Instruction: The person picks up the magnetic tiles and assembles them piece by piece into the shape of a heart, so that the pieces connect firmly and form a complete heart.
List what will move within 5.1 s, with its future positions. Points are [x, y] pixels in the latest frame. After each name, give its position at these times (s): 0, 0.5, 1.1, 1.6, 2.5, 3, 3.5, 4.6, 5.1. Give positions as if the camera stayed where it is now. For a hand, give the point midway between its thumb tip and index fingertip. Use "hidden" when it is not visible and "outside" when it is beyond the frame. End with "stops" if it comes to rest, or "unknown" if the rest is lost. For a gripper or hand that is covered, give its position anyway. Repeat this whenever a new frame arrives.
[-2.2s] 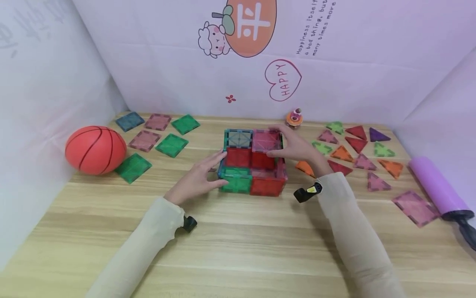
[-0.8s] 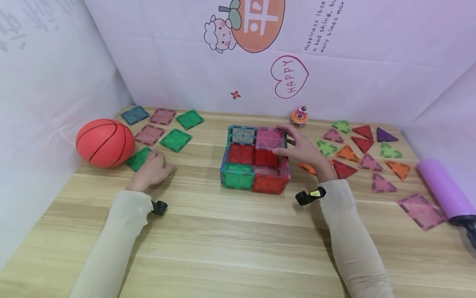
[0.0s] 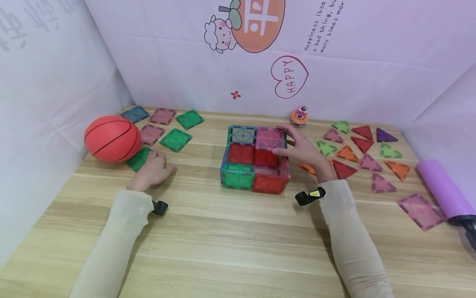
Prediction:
green square magnetic tile: [140, 160] [144, 159] [160, 159] [176, 162] [249, 136] [244, 136] stops
green square magnetic tile: [176, 140] [176, 140] [176, 140] [176, 140] [176, 140] [176, 140] [180, 138] [229, 134] [279, 163]
left hand: [174, 160] [178, 160] [173, 157] [188, 158] [263, 139] [235, 127] [188, 136] [236, 134] [288, 162]
right hand: [280, 138] [281, 138] [280, 138] [281, 138] [281, 139] [281, 139] [282, 139] [288, 130] [288, 130]

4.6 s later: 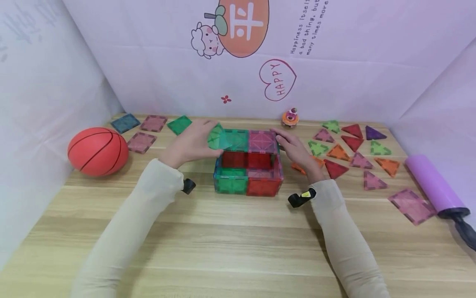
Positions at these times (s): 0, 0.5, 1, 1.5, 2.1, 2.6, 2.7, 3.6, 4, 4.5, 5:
green square magnetic tile: [219, 138] [269, 165] [267, 166] stops
green square magnetic tile: [179, 125] [179, 125] [179, 125] [179, 125] [182, 125] [187, 141] [191, 144] [200, 145] [236, 161] stops
left hand: [226, 138] [278, 164] [274, 163] [221, 134] [193, 135] [196, 153] [197, 152] [206, 147] [241, 161] [237, 164] [231, 162]
right hand: [278, 132] [278, 132] [278, 131] [278, 131] [279, 131] [277, 131] [278, 131] [278, 131] [278, 132] [279, 131] [278, 159]

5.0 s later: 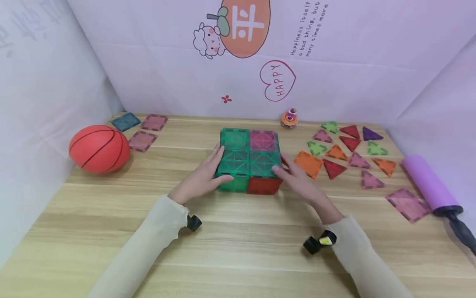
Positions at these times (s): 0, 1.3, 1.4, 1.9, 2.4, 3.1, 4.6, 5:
green square magnetic tile: [235, 139] [213, 112] stops
green square magnetic tile: [265, 163] [238, 130] stops
green square magnetic tile: [234, 162] [211, 129] stops
multicolored magnetic tile box: [249, 161] [224, 132] stops
red triangle magnetic tile: [333, 169] [333, 169] [333, 169] [333, 169] [333, 169] [334, 169] [242, 179] [241, 178]
left hand: [232, 160] [209, 130] [209, 130] [210, 130] [209, 130] [210, 132] [227, 162] [246, 181]
right hand: [279, 158] [249, 135] [249, 135] [250, 136] [275, 150] [339, 169] [248, 181] [249, 181]

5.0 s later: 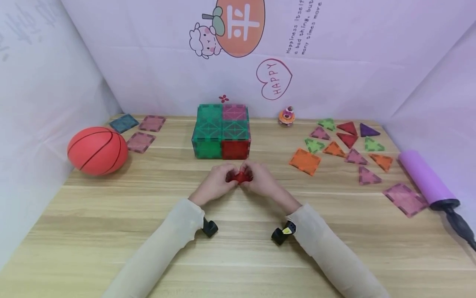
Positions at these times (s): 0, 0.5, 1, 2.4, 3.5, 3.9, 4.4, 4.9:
pink triangle magnetic tile: [367, 176] [367, 176] [365, 174] [249, 172] stops
pink triangle magnetic tile: [355, 157] [355, 157] [355, 157] [355, 157] [354, 153] [354, 156] [329, 163] [264, 175]
right hand: [247, 180] [316, 164] [368, 177] [250, 174] [352, 155] [354, 160] [331, 159] [271, 175]

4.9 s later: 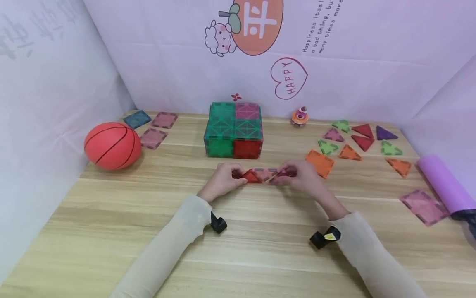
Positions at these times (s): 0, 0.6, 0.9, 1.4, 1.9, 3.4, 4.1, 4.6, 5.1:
red triangle magnetic tile: [251, 176] [250, 176] [250, 176] [237, 173] [181, 169] [158, 170] stops
pink triangle magnetic tile: [264, 175] [263, 174] [264, 174] [252, 171] [195, 166] [171, 164] stops
pink triangle magnetic tile: [277, 176] [276, 177] [277, 177] [265, 174] [209, 169] [186, 164] stops
orange triangle magnetic tile: [349, 153] [349, 153] [349, 153] [349, 152] [357, 154] [248, 181] stops
left hand: [252, 179] [251, 179] [251, 179] [238, 175] [183, 171] [158, 172] [156, 166] [205, 164] [252, 185]
right hand: [284, 176] [291, 172] [329, 153] [353, 157] [360, 155] [256, 184] stops

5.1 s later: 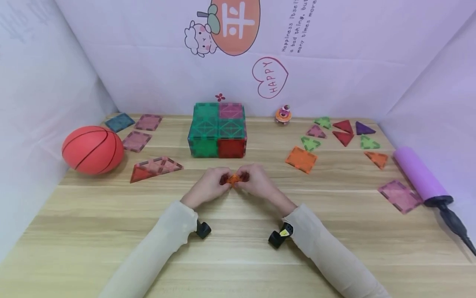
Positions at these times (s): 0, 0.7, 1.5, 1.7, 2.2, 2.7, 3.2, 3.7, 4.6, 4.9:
light green triangle magnetic tile: [309, 144] [308, 144] [318, 144] [313, 143] [266, 170] [244, 177] stops
pink triangle magnetic tile: [315, 132] [315, 132] [315, 132] [315, 132] [315, 132] [315, 132] [315, 132] [310, 133] [323, 144] [321, 142]
right hand: [240, 183] [315, 139] [327, 142] [323, 141] [270, 165] [246, 175] [250, 172] [311, 136] [325, 145] [321, 147]

